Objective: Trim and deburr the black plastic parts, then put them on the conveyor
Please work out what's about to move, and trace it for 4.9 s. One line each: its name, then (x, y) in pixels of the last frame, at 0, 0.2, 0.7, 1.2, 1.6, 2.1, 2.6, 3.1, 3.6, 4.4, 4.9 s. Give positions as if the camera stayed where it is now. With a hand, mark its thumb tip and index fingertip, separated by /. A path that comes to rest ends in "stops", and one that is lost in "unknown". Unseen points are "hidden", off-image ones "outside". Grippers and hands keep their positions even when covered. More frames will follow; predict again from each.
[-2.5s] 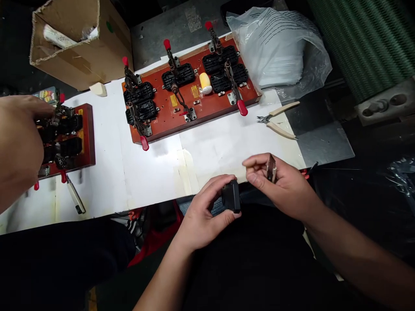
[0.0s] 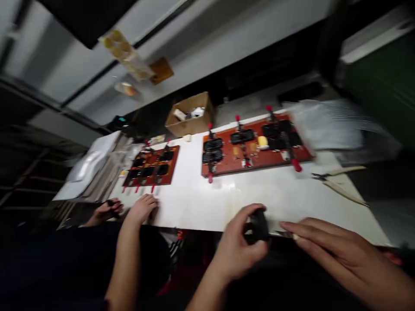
black plastic part: (258, 225) (267, 228) (273, 233) (283, 249) (254, 209) (253, 207) (255, 207) (254, 206) stops
cream-handled craft knife: hidden (297, 250) (295, 249) (314, 205) (317, 194) stops
small yellow and white bottle: (263, 143) (263, 143) (263, 143) (263, 143) (263, 143) (268, 136) (267, 205) (262, 199) (261, 192) (265, 213) (259, 205)
left hand: (279, 250)/(273, 211) (269, 248)/(272, 211) (276, 252)/(278, 213) (291, 266)/(294, 228) (262, 212)/(243, 190) (263, 226)/(252, 193) (267, 222)/(251, 191) (264, 219)/(250, 191) stops

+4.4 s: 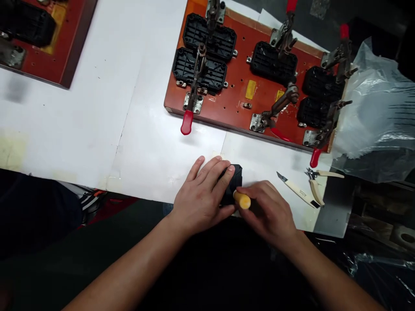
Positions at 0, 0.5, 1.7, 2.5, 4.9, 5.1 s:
black plastic part: (232, 183) (229, 184) (230, 184) (231, 185) (174, 227) (169, 224)
small yellow and white bottle: (242, 200) (238, 188) (244, 175) (249, 204) (299, 113) (299, 113)
left hand: (236, 203)/(234, 170) (238, 203)/(233, 168) (237, 203)/(233, 167) (238, 203)/(233, 168) (182, 233)/(169, 202) (177, 231)/(165, 200)
right hand: (239, 198)/(235, 185) (242, 198)/(237, 186) (244, 177)/(239, 168) (252, 199)/(244, 189) unknown

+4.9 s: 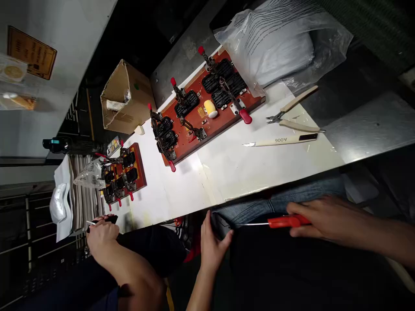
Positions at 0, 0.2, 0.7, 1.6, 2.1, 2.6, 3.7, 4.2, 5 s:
black plastic part: (220, 226) (219, 226) (216, 224) (221, 226) (205, 250) (203, 226) hidden hidden (229, 166)
red air blow gun: hidden (272, 213) (269, 217) (267, 213) (271, 219) (275, 218) (269, 213) (365, 192) (348, 173)
left hand: (228, 229)/(209, 210) (227, 230)/(209, 211) (223, 225)/(207, 211) (230, 231)/(211, 210) (198, 234)/(203, 236) (191, 225)/(204, 218) unknown

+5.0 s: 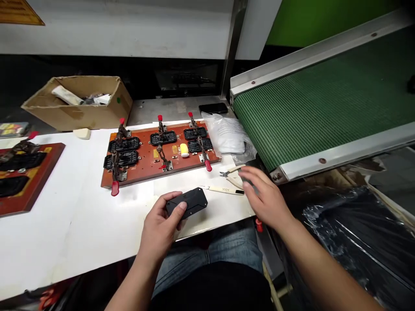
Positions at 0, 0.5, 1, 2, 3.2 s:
black plastic part: (187, 203) (180, 214) (180, 215) (185, 235) (207, 216)
small clear plastic sleeve: hidden hidden hidden (187, 216) (195, 222)
left hand: (186, 201)/(179, 195) (178, 217)/(178, 207) (179, 217)/(179, 207) (179, 230)/(182, 229) (196, 228)/(197, 210)
right hand: (246, 183)/(238, 175) (226, 138)/(225, 137) (225, 135)/(229, 139) (187, 214)/(187, 211) (198, 248)/(179, 233)

